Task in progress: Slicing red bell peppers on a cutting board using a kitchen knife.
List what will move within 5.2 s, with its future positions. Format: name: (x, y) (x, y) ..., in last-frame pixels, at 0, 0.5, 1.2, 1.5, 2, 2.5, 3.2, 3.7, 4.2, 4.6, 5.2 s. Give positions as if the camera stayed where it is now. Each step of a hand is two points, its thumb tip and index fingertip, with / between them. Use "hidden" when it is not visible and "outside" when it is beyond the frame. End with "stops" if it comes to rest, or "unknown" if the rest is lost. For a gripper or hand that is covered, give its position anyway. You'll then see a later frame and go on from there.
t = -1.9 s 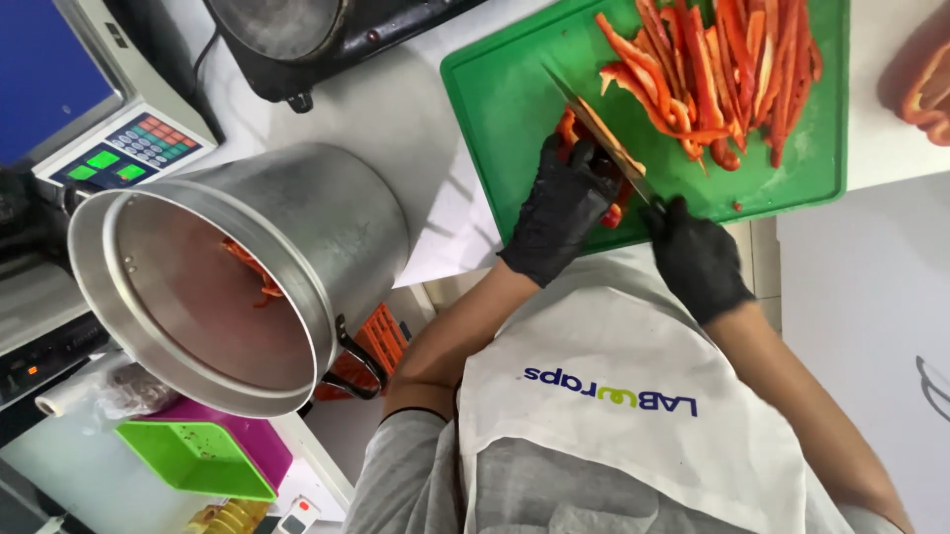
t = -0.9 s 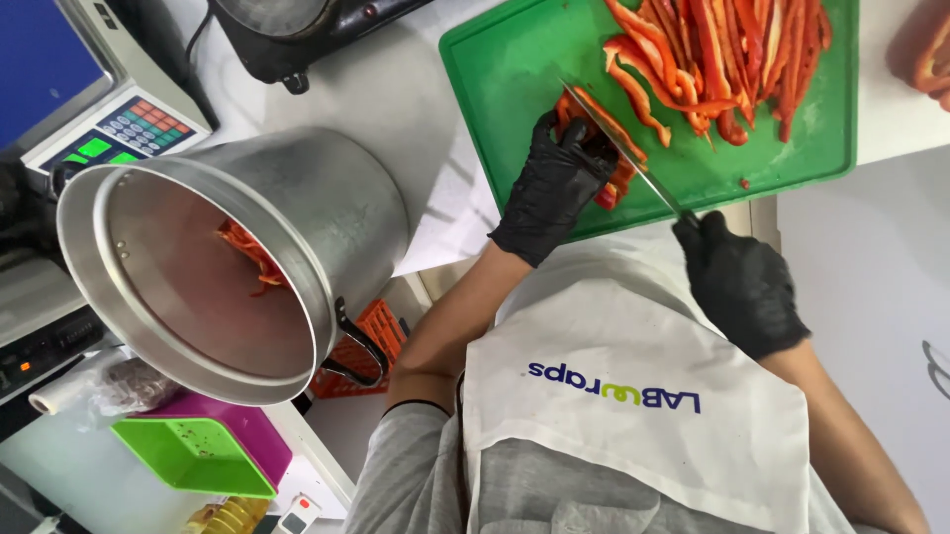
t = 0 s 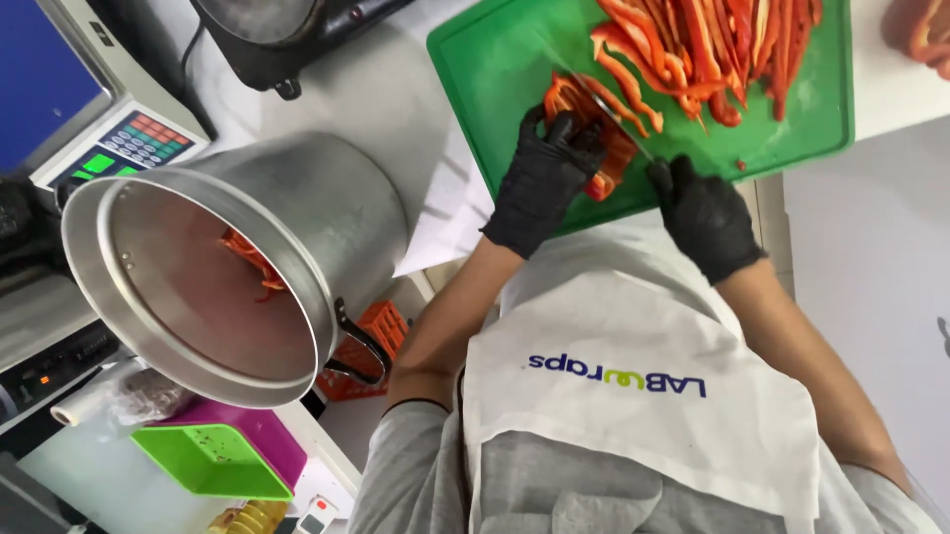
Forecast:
kitchen knife: (623, 131) (627, 146) (612, 144) (606, 137) (612, 145) (640, 145) (593, 136) (616, 148) (632, 146) (593, 147) (603, 142)
red bell pepper piece: (591, 133) (588, 131) (582, 136) (587, 140) (584, 143) (580, 139) (572, 130) (571, 132) (558, 136) (559, 125) (561, 126)
left hand: (591, 154)/(600, 132) (583, 153)/(593, 138) (584, 152)/(588, 129) (587, 155)/(586, 131) (587, 162)/(585, 141) (568, 166)/(582, 148) (570, 148)/(573, 136) (570, 146)/(572, 133) (543, 156)/(566, 138) (555, 147)/(565, 127) (564, 144)/(567, 130)
right hand: (660, 181)/(673, 179) (668, 200)/(690, 202) (652, 204)/(671, 203) (639, 193)/(668, 204) (656, 212)/(661, 196) (668, 198)/(682, 202) (621, 194)/(646, 203) (650, 198)/(667, 195) (662, 212)/(669, 209) (632, 211)/(649, 212) (634, 187)/(651, 196)

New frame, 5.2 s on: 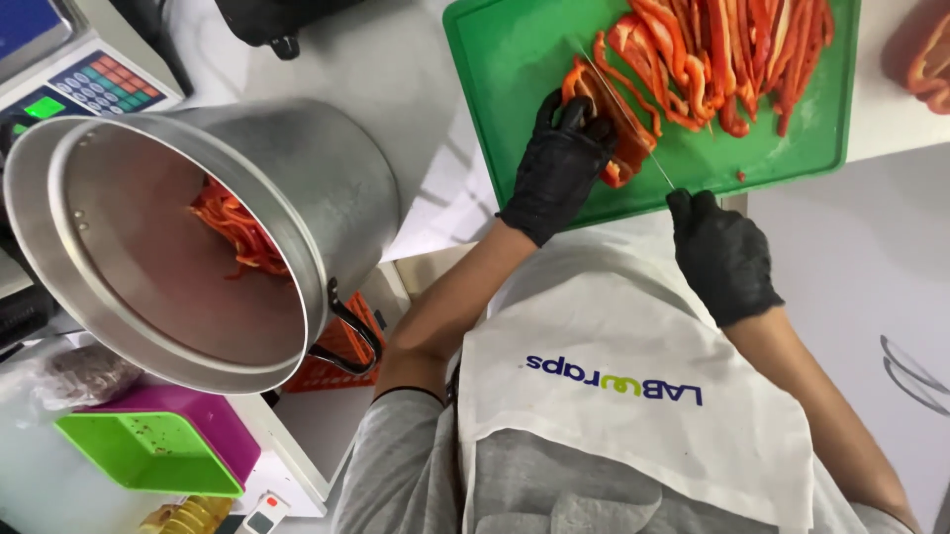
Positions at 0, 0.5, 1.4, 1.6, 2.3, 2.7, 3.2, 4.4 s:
kitchen knife: (643, 144) (669, 148) (642, 143) (630, 111) (667, 163) (653, 114) (722, 140) (672, 145)
red bell pepper piece: (606, 123) (598, 129) (601, 120) (605, 114) (601, 121) (596, 156) (626, 129) (606, 121)
pile of red pepper strips: (724, 55) (724, 55) (724, 55) (724, 55) (724, 55) (724, 55) (753, 42) (751, 54)
left hand: (608, 142)/(611, 128) (585, 147)/(608, 130) (604, 134)/(603, 110) (600, 139)/(609, 119) (579, 155)/(616, 129) (575, 194)/(609, 167) (596, 175)/(641, 146) (594, 178)/(620, 142)
right hand: (672, 193)/(685, 203) (698, 212)/(700, 214) (668, 202)/(696, 215) (659, 175)/(670, 182) (696, 225)/(713, 236) (670, 163)/(695, 160) (723, 222)/(731, 205) (714, 213)/(692, 227)

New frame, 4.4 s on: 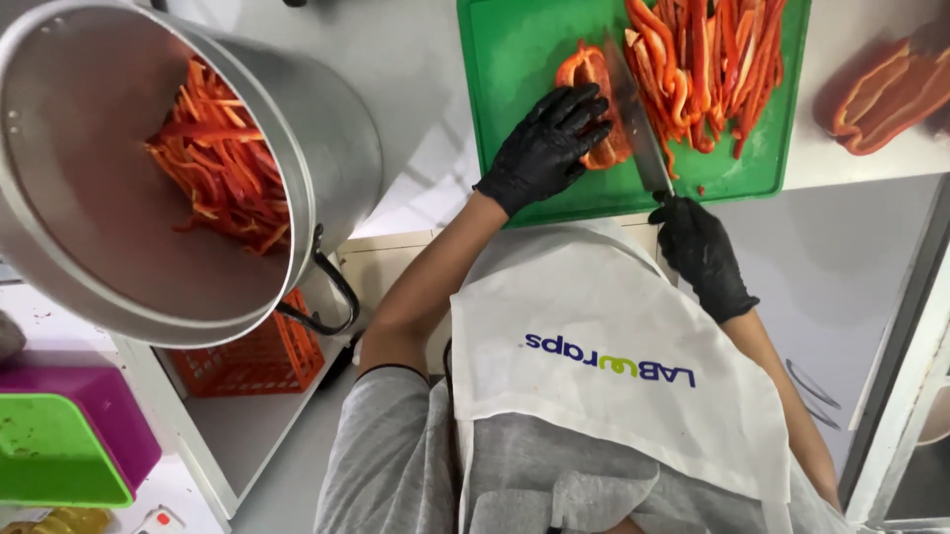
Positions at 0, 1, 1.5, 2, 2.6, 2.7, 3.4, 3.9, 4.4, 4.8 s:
kitchen knife: (644, 141) (615, 109) (622, 109) (632, 154) (629, 127) (625, 126) (611, 89) (650, 130) (639, 126) (628, 91)
right hand: (678, 203)/(655, 219) (648, 201)/(639, 177) (647, 174)/(643, 173) (649, 227)/(659, 207) (649, 229)/(653, 164) (648, 231)/(653, 170) (647, 184)/(632, 124) (664, 230)/(673, 170) (672, 228)/(667, 167) (655, 180)/(657, 135)

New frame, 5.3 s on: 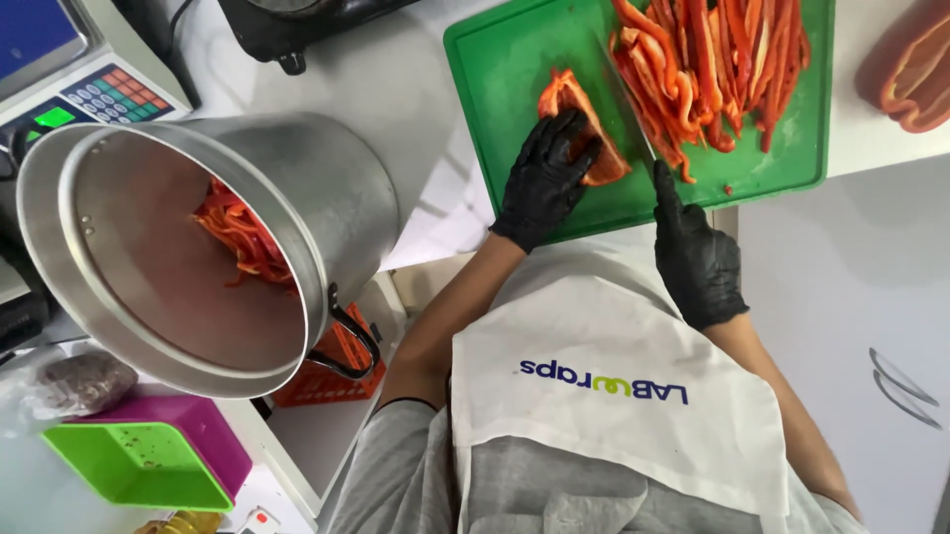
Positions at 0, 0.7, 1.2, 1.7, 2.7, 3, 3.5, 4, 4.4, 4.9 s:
kitchen knife: (638, 122) (587, 94) (634, 112) (586, 123) (607, 157) (606, 158) (614, 155) (626, 173) (623, 126) (701, 148)
red bell pepper piece: (585, 128) (578, 129) (584, 126) (574, 121) (578, 127) (581, 125) (576, 127) (582, 135) (579, 138) (629, 127)
pile of red pepper strips: (712, 71) (712, 71) (712, 71) (712, 71) (712, 71) (712, 71) (712, 71) (712, 71) (712, 71) (776, 108)
left hand: (581, 177)/(602, 137) (578, 172)/(595, 144) (578, 180)/(590, 139) (577, 168)/(587, 136) (574, 167)/(584, 133) (568, 163)/(599, 119) (568, 169)/(606, 120) (583, 185)/(603, 151) (584, 187)/(600, 161) (624, 182)/(650, 151)
right hand: (667, 219)/(668, 164) (641, 182)/(626, 148) (661, 209)/(659, 161) (638, 231)/(613, 166) (659, 261)/(634, 201) (651, 271)/(634, 199) (649, 253)/(641, 188) (662, 271)/(649, 208) (657, 207)/(650, 157) (710, 212)/(738, 187)

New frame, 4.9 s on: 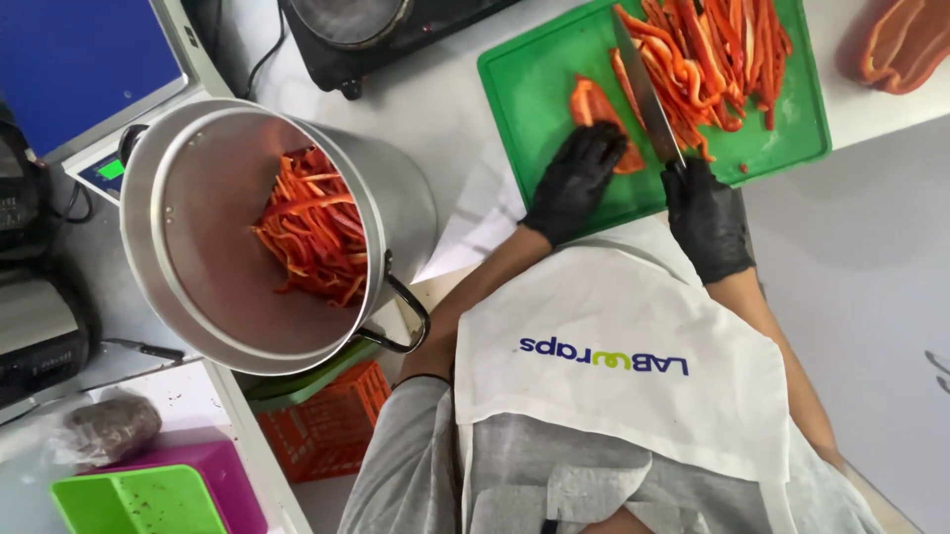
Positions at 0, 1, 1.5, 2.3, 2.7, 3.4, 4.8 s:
kitchen knife: (653, 111) (608, 101) (649, 140) (611, 120) (611, 124) (622, 142) (618, 130)
red bell pepper piece: (604, 122) (589, 105) (594, 123) (589, 108) stops
left hand: (609, 173)/(626, 140) (601, 149)/(608, 119) (596, 152)/(593, 115) (585, 141)/(578, 103) (578, 140)/(578, 106) (600, 150)/(582, 107) (606, 157)/(600, 123)
right hand: (674, 170)/(694, 142) (635, 157)/(653, 166) (672, 212)/(671, 203) (641, 209)/(635, 157) (645, 210)/(635, 159) (656, 233)/(650, 182) (655, 213)/(651, 165)

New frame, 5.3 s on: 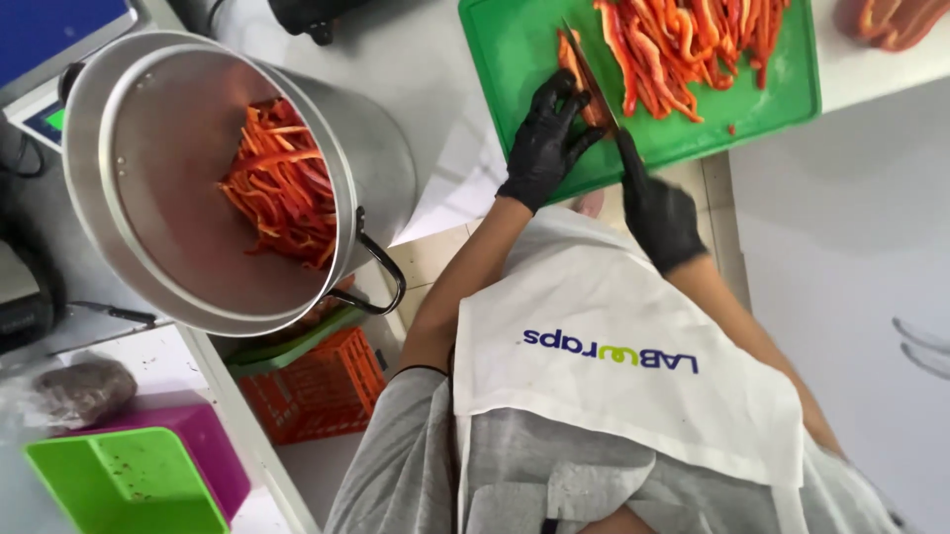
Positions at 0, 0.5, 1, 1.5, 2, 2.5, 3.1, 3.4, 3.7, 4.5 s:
kitchen knife: (598, 95) (588, 77) (592, 87) (616, 51) (602, 98) (580, 79) (591, 86) (589, 81) (594, 81) (626, 100)
red bell pepper piece: (580, 80) (578, 84) (575, 77) (572, 86) (576, 80) (578, 77) (580, 78) (584, 83) (587, 93) (597, 114)
left hand: (597, 134)/(586, 97) (595, 133)/(587, 90) (594, 126)/(586, 90) (597, 126)/(579, 88) (591, 122)/(574, 82) (593, 121)/(577, 78) (592, 124)/(580, 82) (599, 127)/(589, 77) (599, 128)/(608, 75) (612, 138)/(577, 74)
right hand: (631, 182)/(630, 134) (619, 158)/(613, 106) (627, 166)/(621, 118) (639, 131)/(636, 85) (638, 184)/(632, 137) (626, 159)/(605, 105) (625, 167)/(624, 120) (620, 157)/(615, 109) (618, 158)/(615, 107) (656, 178)/(657, 134)

